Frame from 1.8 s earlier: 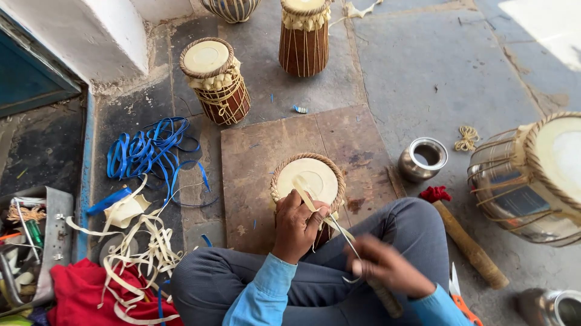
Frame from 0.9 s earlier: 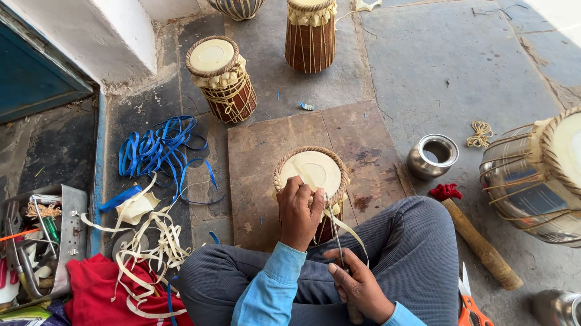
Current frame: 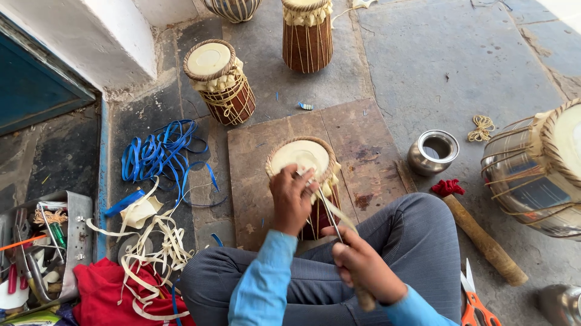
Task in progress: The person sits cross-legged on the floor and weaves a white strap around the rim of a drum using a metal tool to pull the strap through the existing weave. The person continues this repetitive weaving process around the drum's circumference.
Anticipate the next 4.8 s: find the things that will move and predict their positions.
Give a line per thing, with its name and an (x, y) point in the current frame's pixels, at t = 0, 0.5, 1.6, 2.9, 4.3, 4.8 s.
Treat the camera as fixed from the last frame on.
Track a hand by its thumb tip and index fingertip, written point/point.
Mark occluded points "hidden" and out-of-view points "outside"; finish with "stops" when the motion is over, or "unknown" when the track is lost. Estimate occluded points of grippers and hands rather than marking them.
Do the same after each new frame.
small wooden drum with braided rim: (302, 174) (305, 183) (311, 194) (309, 194) (301, 201) (304, 204)
metal awl with wooden handle: (348, 255) (336, 291) (335, 284) (335, 284) (335, 193) (463, 169)
white rawhide strap: (307, 168) (326, 192) (331, 229) (353, 250) (345, 270) (345, 270)
left hand: (317, 185)/(312, 172) (318, 208)/(317, 196) (329, 235)/(330, 220) (308, 223)/(304, 208) (300, 227)/(277, 193) (293, 218)/(275, 187)
right hand: (343, 264)/(340, 238) (338, 303)/(325, 296) (336, 238)/(341, 234) (345, 276)/(341, 269) (328, 211)/(334, 186) (469, 173)/(480, 163)

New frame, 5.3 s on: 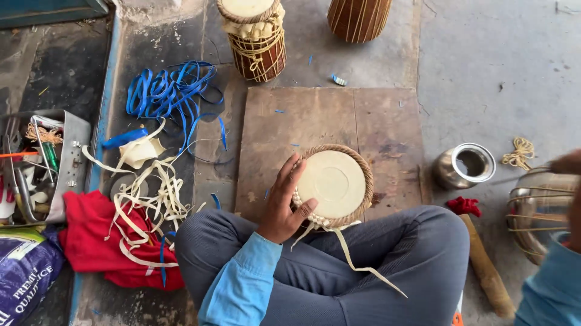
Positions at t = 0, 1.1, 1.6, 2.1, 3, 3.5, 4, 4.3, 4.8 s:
small wooden drum with braided rim: (330, 186) (317, 160) (300, 159) (327, 182) (337, 195) stops
metal awl with wooden handle: (540, 170) (327, 131) (300, 136) (295, 175) (331, 182) stops
white rawhide strap: hidden hidden hidden hidden (312, 224) (320, 256) (308, 279) (299, 284) (315, 259)
left hand: (316, 201)/(303, 161) (319, 179)/(322, 163) (314, 173)/(316, 166) (313, 182)/(318, 171) (326, 228)/(321, 231) (309, 226)/(314, 232) (322, 249)/(330, 236) (340, 264)/(344, 254) (325, 220)/(325, 214)
right hand: (527, 179)/(546, 175) (387, 92)/(375, 93) (328, 99)/(322, 110) (294, 149)/(289, 140) (355, 241)/(354, 237) (323, 260)/(321, 262) (364, 268)/(361, 263) (348, 265)/(346, 259) (364, 243)/(366, 232)

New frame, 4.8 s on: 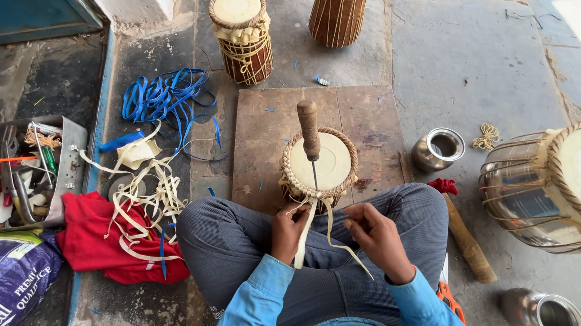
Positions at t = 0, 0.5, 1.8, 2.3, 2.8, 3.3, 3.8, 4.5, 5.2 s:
small wooden drum with braided rim: (319, 168) (319, 168) (313, 165) (313, 166) (306, 160) (311, 159) (309, 162) (329, 167) (324, 159)
metal awl with wooden handle: (311, 145) (311, 145) (372, 218) (334, 302) (334, 302) (334, 302) (334, 302) (430, 207) (515, 122)
white rawhide strap: (302, 245) (304, 240) (313, 224) (316, 219) (327, 149) (334, 161) (368, 121) (279, 88) (279, 88)
left hand: (310, 210)/(309, 204) (318, 212)/(317, 210) (314, 207)/(320, 191) (309, 201)/(309, 187) (307, 195)/(306, 185) (313, 197)/(311, 186) (306, 196)/(306, 186) (325, 198)/(316, 184) (329, 183)/(316, 185)
right hand: (347, 223)/(348, 214) (333, 215)/(332, 208) (380, 263)/(356, 250) (317, 199)/(325, 184) (340, 122)/(347, 121) (314, 188)/(321, 184) (365, 147)/(367, 145) (430, 231)/(432, 201) (518, 125)/(518, 127)

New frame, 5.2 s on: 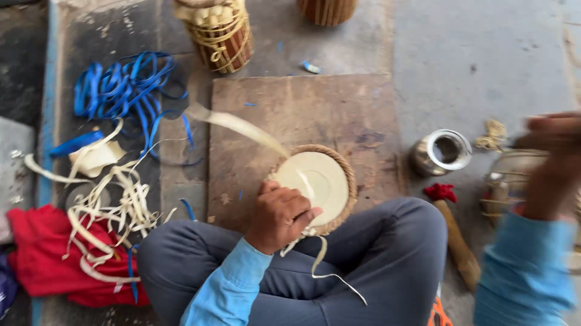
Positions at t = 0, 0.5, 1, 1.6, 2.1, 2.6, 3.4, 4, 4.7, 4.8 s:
metal awl with wooden handle: (549, 140) (375, 139) (313, 123) (270, 145) (317, 181) (333, 177) (295, 179) stops
white rawhide strap: (322, 274) (322, 274) (322, 274) (322, 274) (322, 274) (322, 274) (299, 257) (283, 280) (296, 260) (296, 258)
left hand: (320, 211)/(305, 212) (314, 199)/(304, 199) (309, 193)/(305, 190) (306, 190)/(305, 189) (312, 191)/(303, 188) (314, 193)/(311, 189) (299, 256)/(293, 251) (311, 268)/(313, 253) (297, 235)/(293, 237) (300, 234)/(296, 235)
right hand: (548, 137)/(547, 139) (436, 108)/(423, 104) (340, 95)/(327, 79) (249, 100)/(255, 132) (347, 144)/(321, 135) (347, 121)/(326, 141) (289, 285)/(287, 293) (320, 273)/(322, 268) (322, 241)/(328, 241) (321, 242)/(327, 241)

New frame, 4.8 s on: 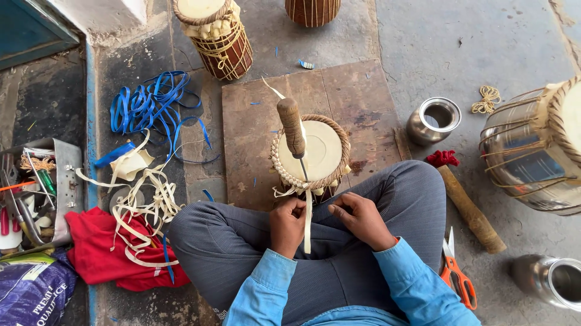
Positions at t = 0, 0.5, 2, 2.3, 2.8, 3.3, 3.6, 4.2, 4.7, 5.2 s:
metal awl with wooden handle: (296, 141) (296, 141) hidden (330, 241) (326, 239) (326, 239) (331, 229) (337, 213) (342, 203) (356, 216)
white rawhide strap: (308, 226) (308, 227) (305, 207) (305, 207) (309, 207) (324, 162) (317, 155) (322, 174) (308, 117) (308, 117)
left hand: (309, 205)/(306, 206) (312, 204)/(312, 202) (310, 197)/(318, 186) (308, 192)/(301, 176) (304, 193)/(304, 183) (312, 197)/(303, 186) (313, 196)/(305, 184) (311, 193)/(304, 189) (263, 217)/(257, 177) (265, 181)/(263, 172)
right hand: (329, 209)/(335, 210) (323, 209)/(325, 206) (391, 113)/(369, 97) (309, 271)/(297, 252) (311, 185)/(312, 181) (321, 166)/(314, 147) (311, 192)/(312, 151) (313, 171)/(311, 168) (351, 203)/(351, 198) (376, 225)/(374, 215)

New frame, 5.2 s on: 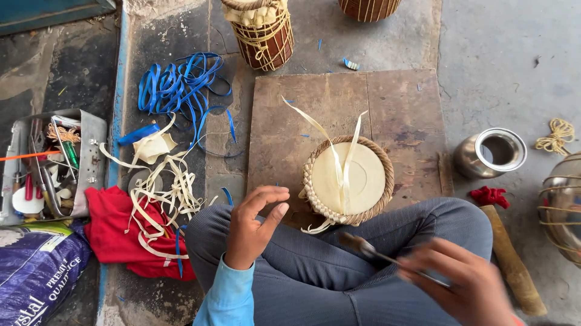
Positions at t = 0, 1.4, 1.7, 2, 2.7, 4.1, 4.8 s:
small wooden drum with braided rim: (348, 181) (339, 177) (336, 177) (334, 174) (338, 182) (349, 188) (349, 178)
metal awl with wooden handle: (381, 256) hidden (466, 207) (420, 174) (431, 224) outside (405, 309)
white rawhide strap: (327, 140) (320, 120) (375, 151) (380, 122) (370, 123) (356, 122) (361, 102)
white rawhide strap: (350, 154) (368, 207) (343, 200) (323, 187) (328, 194) (338, 195) (343, 144)
left hand: (287, 205)/(286, 195) (360, 189)/(349, 179) (354, 171)/(342, 161) (348, 156)/(338, 149) (353, 167)/(344, 149) (361, 171)/(343, 155) (357, 160)/(340, 140)

